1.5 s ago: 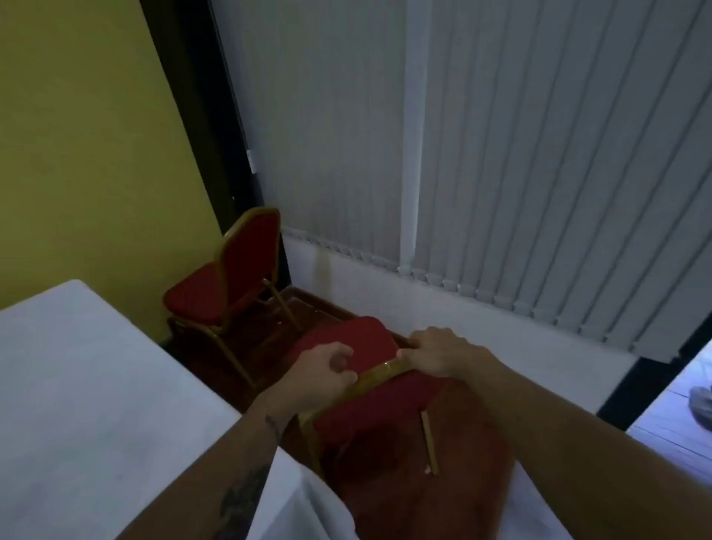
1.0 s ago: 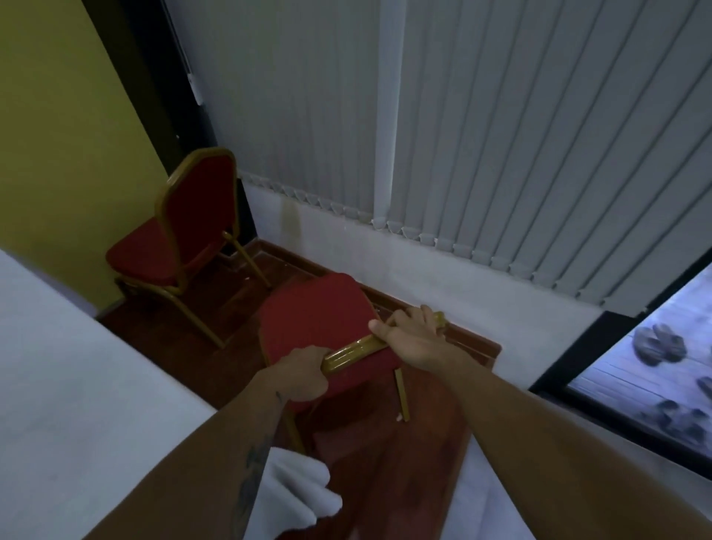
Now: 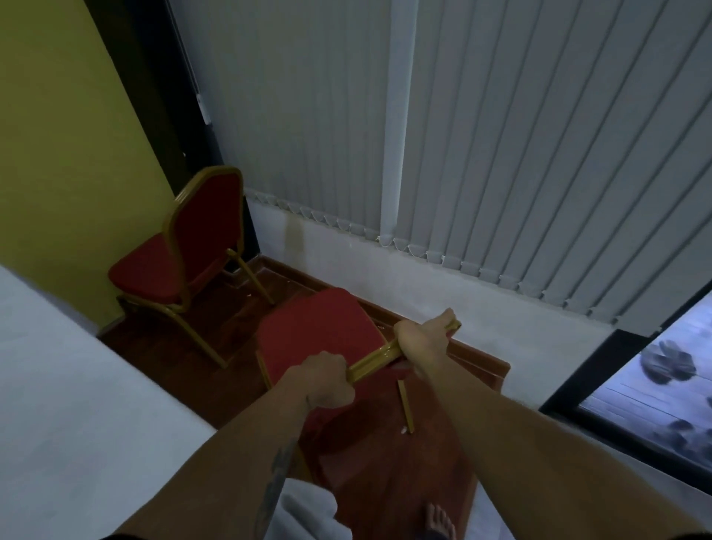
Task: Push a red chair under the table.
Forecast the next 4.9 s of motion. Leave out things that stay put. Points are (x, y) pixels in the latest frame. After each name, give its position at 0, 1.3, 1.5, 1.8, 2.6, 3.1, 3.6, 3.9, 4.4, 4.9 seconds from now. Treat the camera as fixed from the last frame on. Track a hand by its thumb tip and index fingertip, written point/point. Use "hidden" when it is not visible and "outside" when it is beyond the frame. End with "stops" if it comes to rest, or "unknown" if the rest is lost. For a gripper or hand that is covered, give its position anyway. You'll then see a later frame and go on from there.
red chair with gold frame: (339, 362) (293, 327) (306, 320) (315, 316) (276, 333) (243, 339) (252, 336) (190, 329) stops
red chair with gold frame: (191, 254) (191, 254) (191, 254) (191, 254) (191, 254) (191, 254) (191, 254) (191, 254) (190, 268) (189, 275)
left hand: (345, 394)/(343, 390) (350, 303)/(336, 306) (363, 284)/(349, 293) (376, 263)/(359, 274) (333, 259)/(317, 272) (289, 262)/(276, 278) (262, 243)/(245, 261) (204, 196)/(191, 200) (201, 188)/(180, 181) (188, 209)/(186, 211)
right hand: (400, 332)/(449, 308) (337, 257)/(337, 224) (338, 246)/(329, 217) (342, 237)/(320, 211) (286, 240)/(254, 223) (237, 247)/(201, 232) (207, 240)/(188, 241) (206, 196)/(185, 192) (221, 176)/(206, 177) (215, 179)/(203, 188)

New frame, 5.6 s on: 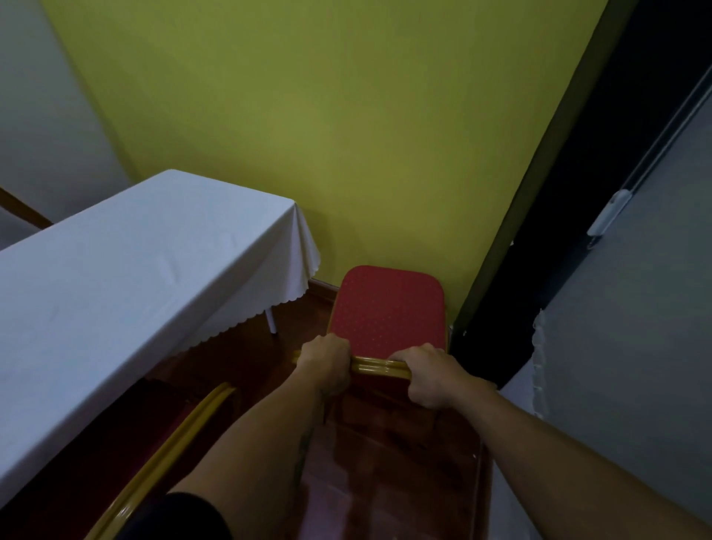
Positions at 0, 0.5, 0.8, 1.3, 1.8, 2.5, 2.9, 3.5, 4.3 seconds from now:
red chair with gold frame: (384, 351) (385, 334) (390, 325) (391, 325) (386, 349) (388, 366) (361, 362) (309, 347) (301, 342)
left hand: (339, 363)/(342, 361) (347, 334)/(348, 332) (345, 319)/(348, 317) (345, 309)/(347, 307) (363, 358)/(358, 357) (354, 400)/(358, 398) (354, 412)/(356, 404) (339, 380)/(335, 374) (348, 357)/(339, 350)
right hand: (411, 386)/(383, 365) (414, 351)/(396, 350) (416, 331)/(400, 331) (418, 315)/(402, 318) (439, 365)/(417, 358) (436, 355)/(442, 363) (428, 352)/(429, 353) (377, 305)/(382, 307) (369, 285)/(373, 286)

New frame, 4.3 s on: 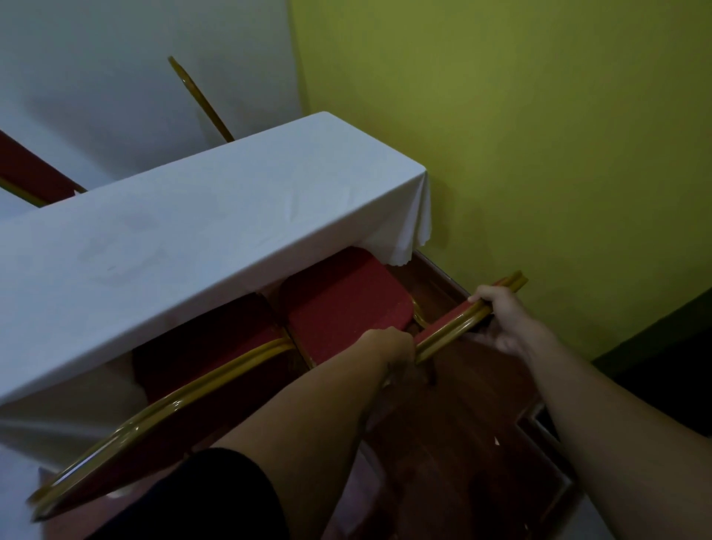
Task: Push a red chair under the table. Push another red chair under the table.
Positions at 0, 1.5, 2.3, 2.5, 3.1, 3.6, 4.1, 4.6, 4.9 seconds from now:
red chair with gold frame: (184, 401) (184, 401) (184, 401) (184, 401) (203, 389) (207, 376) (232, 361) (240, 371) (240, 371)
red chair with gold frame: (378, 323) (363, 285) (360, 275) (371, 275) (350, 289) stops
left hand: (406, 372)/(402, 358) (369, 301)/(373, 287) (337, 294)/(342, 285) (296, 328)/(296, 320) (172, 411)/(198, 379) (146, 381)/(175, 358) (140, 382)/(145, 369) (62, 333)/(91, 326) outside
right hand: (466, 302)/(470, 306) (415, 236)/(415, 239) (405, 220)/(412, 234) (372, 254)/(379, 261) (246, 341)/(277, 323) (235, 324)/(268, 304) (227, 310)/(259, 300) (177, 298)/(212, 272) (38, 288)/(74, 263)

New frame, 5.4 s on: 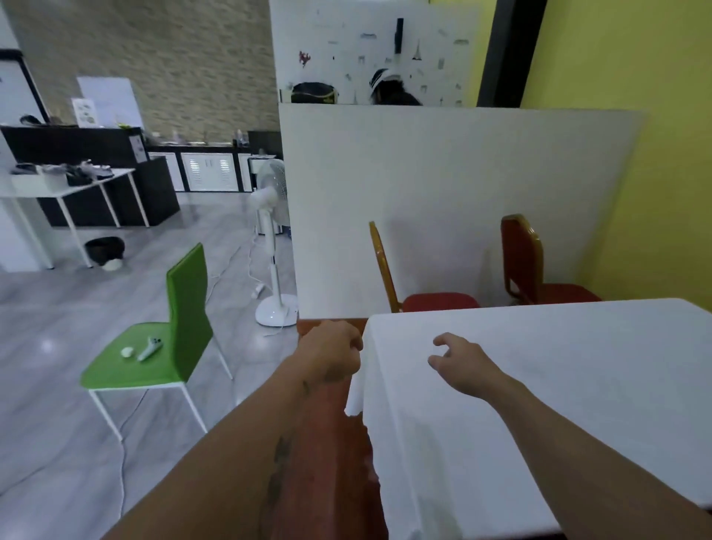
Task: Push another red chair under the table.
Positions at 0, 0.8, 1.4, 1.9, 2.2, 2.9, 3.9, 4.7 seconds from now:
red chair with white legs: (412, 292) (412, 292) (398, 273) (404, 279) (405, 282) (415, 299) (423, 300) (419, 313)
left hand: (350, 347)/(362, 348) (333, 228)/(342, 230) (352, 227)/(367, 216) (370, 231)/(375, 230) (371, 230)/(373, 233) (384, 234)/(391, 238) (399, 229)/(401, 226) (408, 227)/(421, 220)
right hand: (431, 356)/(434, 342) (379, 251)/(380, 249) (371, 238)/(381, 236) (369, 245)/(380, 247) (374, 245)/(377, 247) (374, 244)/(378, 245) (377, 247)/(379, 248) (376, 240)/(381, 245)

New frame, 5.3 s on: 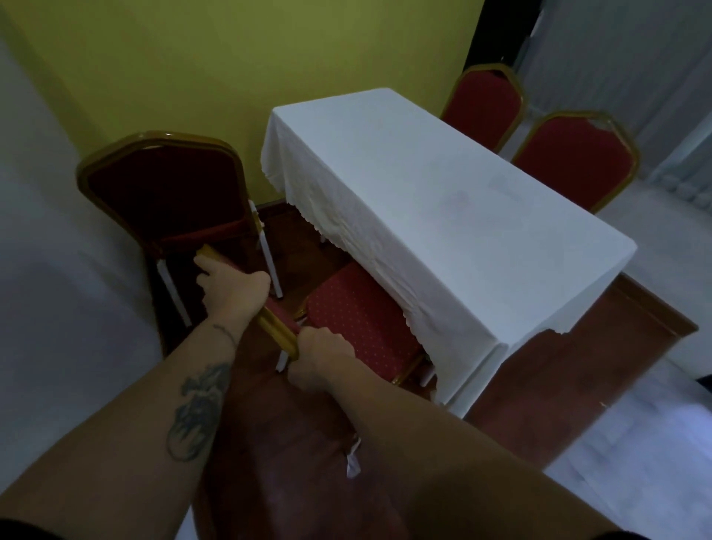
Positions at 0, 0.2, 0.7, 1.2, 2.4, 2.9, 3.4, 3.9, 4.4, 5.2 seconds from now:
red chair with white legs: (328, 334) (329, 334) (326, 334) (326, 325) (317, 288) stops
red chair with white legs: (180, 206) (180, 206) (180, 206) (180, 206) (180, 206) (198, 213) (203, 219) (217, 224) (218, 238) (229, 251)
left hand: (256, 282)/(196, 260) (253, 294)/(206, 263) (229, 292)/(182, 251) (239, 262)/(202, 223) (233, 184)/(233, 182) (151, 140)/(150, 132) (142, 151)/(153, 149) (122, 164)/(138, 162) (103, 157)/(93, 176) (97, 172)/(71, 166)
right hand: (291, 369)/(302, 349) (290, 372)/(301, 351) (257, 372)/(273, 354) (255, 337)/(277, 315) (285, 213)/(282, 207) (215, 155)/(210, 137) (204, 166)/(200, 145) (189, 175)/(187, 161) (178, 195)/(188, 190) (128, 212)/(135, 194)

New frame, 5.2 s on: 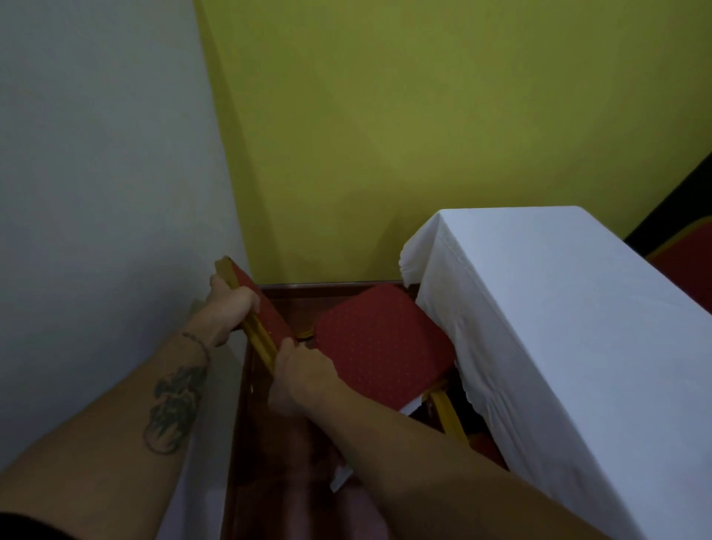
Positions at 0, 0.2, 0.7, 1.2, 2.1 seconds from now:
red chair with white legs: (339, 351) (345, 355) (372, 341) (411, 328) (411, 336)
left hand: (255, 310)/(230, 285) (263, 300)/(256, 273) (316, 271)/(302, 244) (388, 262)/(356, 228) (406, 299)/(383, 275)
right hand: (273, 388)/(287, 354) (265, 380)/(286, 342) (300, 339)/(329, 311) (377, 328)/(397, 295) (422, 390)/(431, 370)

